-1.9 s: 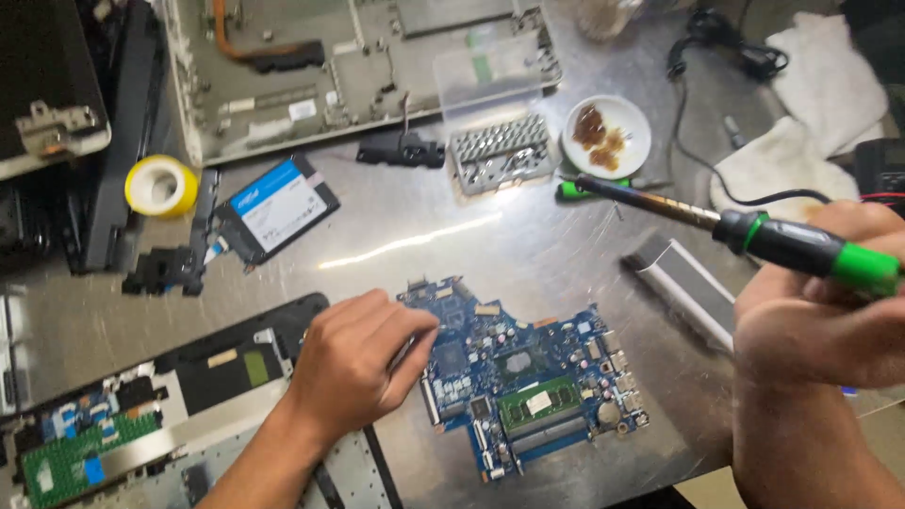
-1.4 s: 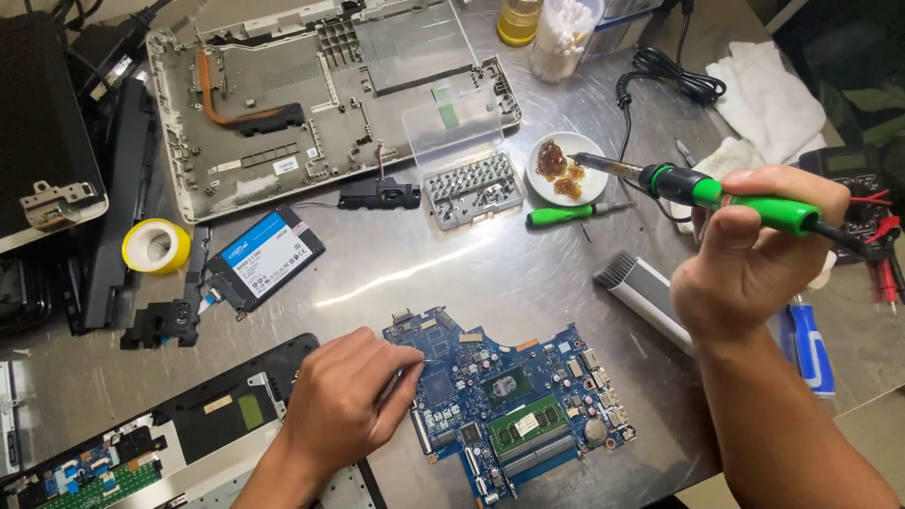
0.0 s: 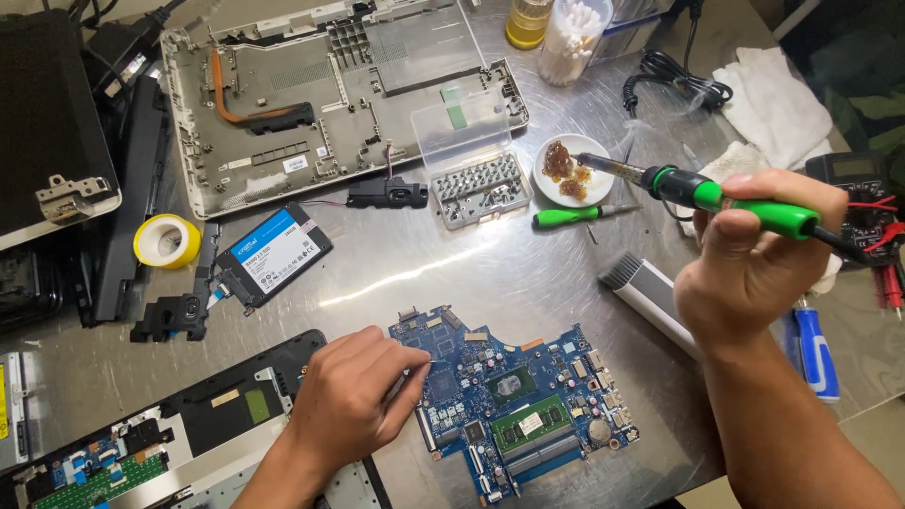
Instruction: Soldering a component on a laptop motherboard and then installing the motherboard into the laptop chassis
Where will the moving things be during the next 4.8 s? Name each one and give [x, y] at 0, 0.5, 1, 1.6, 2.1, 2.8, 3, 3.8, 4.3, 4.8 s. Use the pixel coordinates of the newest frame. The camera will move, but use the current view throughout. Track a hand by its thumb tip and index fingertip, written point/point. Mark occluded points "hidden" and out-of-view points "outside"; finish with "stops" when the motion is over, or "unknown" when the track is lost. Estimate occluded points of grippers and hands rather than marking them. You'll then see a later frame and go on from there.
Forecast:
green and black soldering iron: [682, 187] [697, 290] [601, 397] [589, 401] [587, 406] [589, 405] [584, 405] [578, 407] [569, 413] [585, 409]
left hand: [427, 364]/[423, 366] [415, 363]/[414, 373] [417, 374]/[411, 390] stops
right hand: [738, 213]/[744, 188] [800, 281]/[782, 307] [656, 399]/[684, 403] [649, 426]/[669, 429] [674, 458]/[668, 433] [683, 461]/[669, 433] [660, 453]/[670, 426] [645, 452]/[659, 432] [680, 465]/[659, 432] [668, 464]/[666, 436]

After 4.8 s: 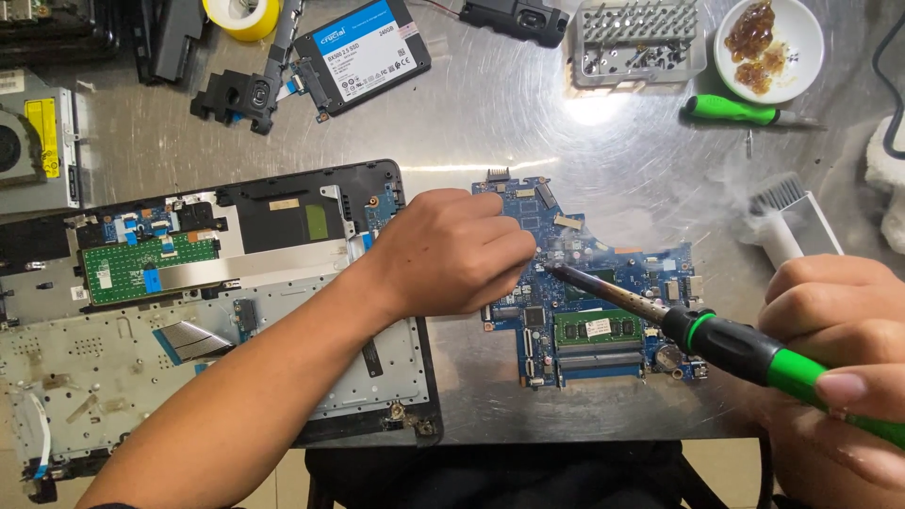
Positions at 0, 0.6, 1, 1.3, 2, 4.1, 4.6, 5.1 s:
green and black soldering iron: [704, 335] [704, 333] [706, 335] [710, 336] [708, 333] [776, 297] [778, 295] [756, 306]
left hand: [521, 249]/[501, 261] [524, 251]/[503, 261] [523, 249]/[503, 262] [525, 251]/[502, 260] [525, 249]/[501, 261] [495, 215]/[491, 224] [526, 224]/[508, 223] [540, 232]/[517, 230]
right hand: [785, 417]/[824, 391] [838, 407]/[830, 384] [793, 412]/[827, 392] [790, 396]/[834, 394] [787, 390]/[834, 389] outside/[871, 335] outside/[865, 309] [902, 305]/[871, 348]

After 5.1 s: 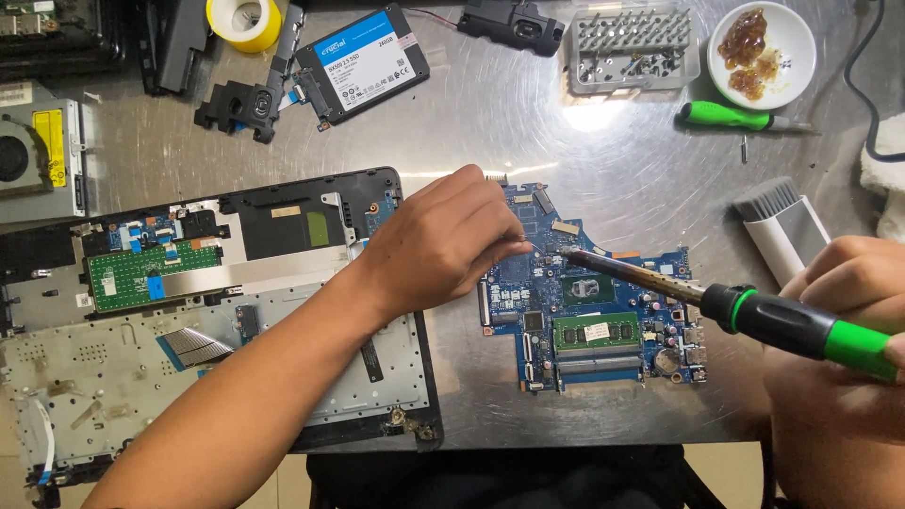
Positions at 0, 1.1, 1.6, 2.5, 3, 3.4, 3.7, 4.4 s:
green and black soldering iron: [747, 311] [704, 318] [703, 318] [773, 263] [725, 215] [727, 211] stops
left hand: [533, 239]/[510, 237] [541, 254]/[513, 244] [537, 247]/[504, 249] [521, 252]/[496, 256] stops
right hand: [886, 309]/[860, 352] [897, 427]/[825, 343] [899, 425]/[824, 348] [865, 255]/[837, 287] [894, 148]/[836, 163] [890, 146]/[833, 162] [888, 139]/[832, 157] [884, 137]/[834, 154]

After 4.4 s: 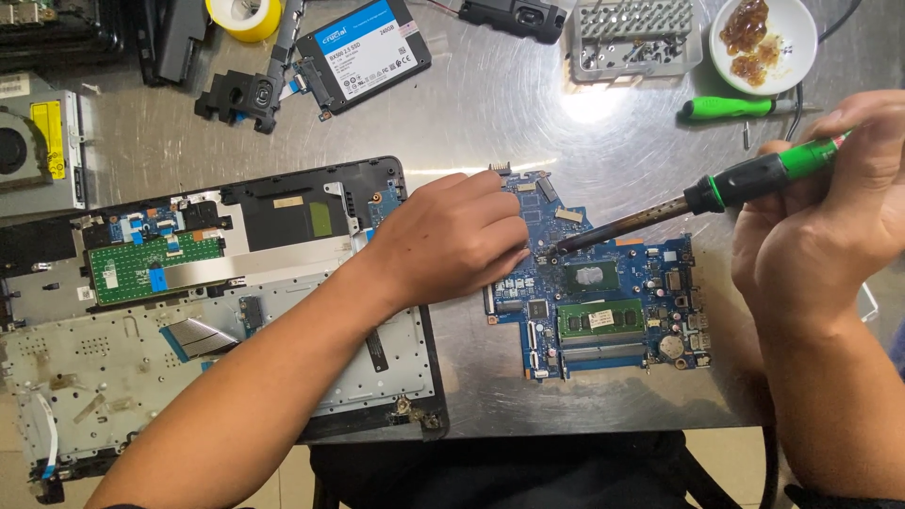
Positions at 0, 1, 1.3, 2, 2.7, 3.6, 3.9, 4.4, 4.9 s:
left hand: [525, 239]/[499, 242] [524, 234]/[502, 240] [523, 235]/[510, 238] [511, 238]/[506, 242] [512, 241]/[508, 240] [509, 232]/[503, 233] stops

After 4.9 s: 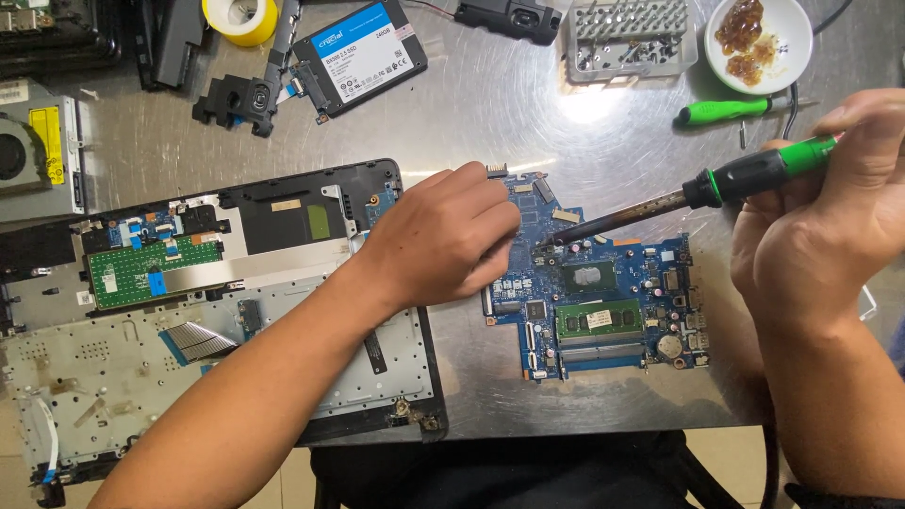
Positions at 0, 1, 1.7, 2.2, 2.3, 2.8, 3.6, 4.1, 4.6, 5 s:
green and black soldering iron: [723, 184] [724, 181] [871, 142] outside outside outside outside outside hidden hidden
left hand: [504, 231]/[496, 233] [505, 233]/[495, 233] [525, 235]/[495, 232] [508, 226]/[481, 239] [505, 225]/[483, 228] [512, 228]/[495, 218] [498, 226]/[491, 217] [481, 198]/[480, 155] [475, 200]/[484, 175] [454, 185]/[475, 156]
right hand: [887, 113]/[841, 136] [887, 110]/[841, 134] outside unknown

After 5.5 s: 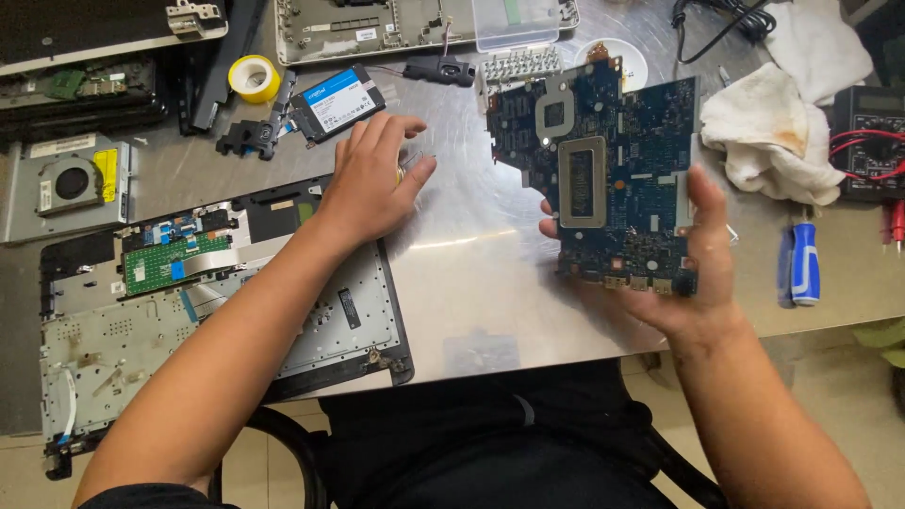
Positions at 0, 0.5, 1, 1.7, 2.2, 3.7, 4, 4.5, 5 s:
blue laptop motherboard: [608, 177] [549, 220] [464, 263] [466, 249] [466, 240] [335, 263] [376, 232] [395, 173] [381, 189]
left hand: [430, 164]/[425, 132] [535, 263]/[515, 186] [466, 322]/[449, 271] [468, 293]/[456, 259] [462, 268]/[458, 254] [335, 329]/[323, 273] [365, 311]/[364, 268] [202, 431]/[233, 345] outside
right hand: [692, 171]/[573, 160] [553, 236]/[549, 174] [483, 275]/[485, 217] [468, 226]/[469, 215] [481, 172]/[492, 170] [454, 182]/[459, 104] [425, 219]/[417, 213] [420, 200]/[395, 194] [404, 214]/[377, 215]

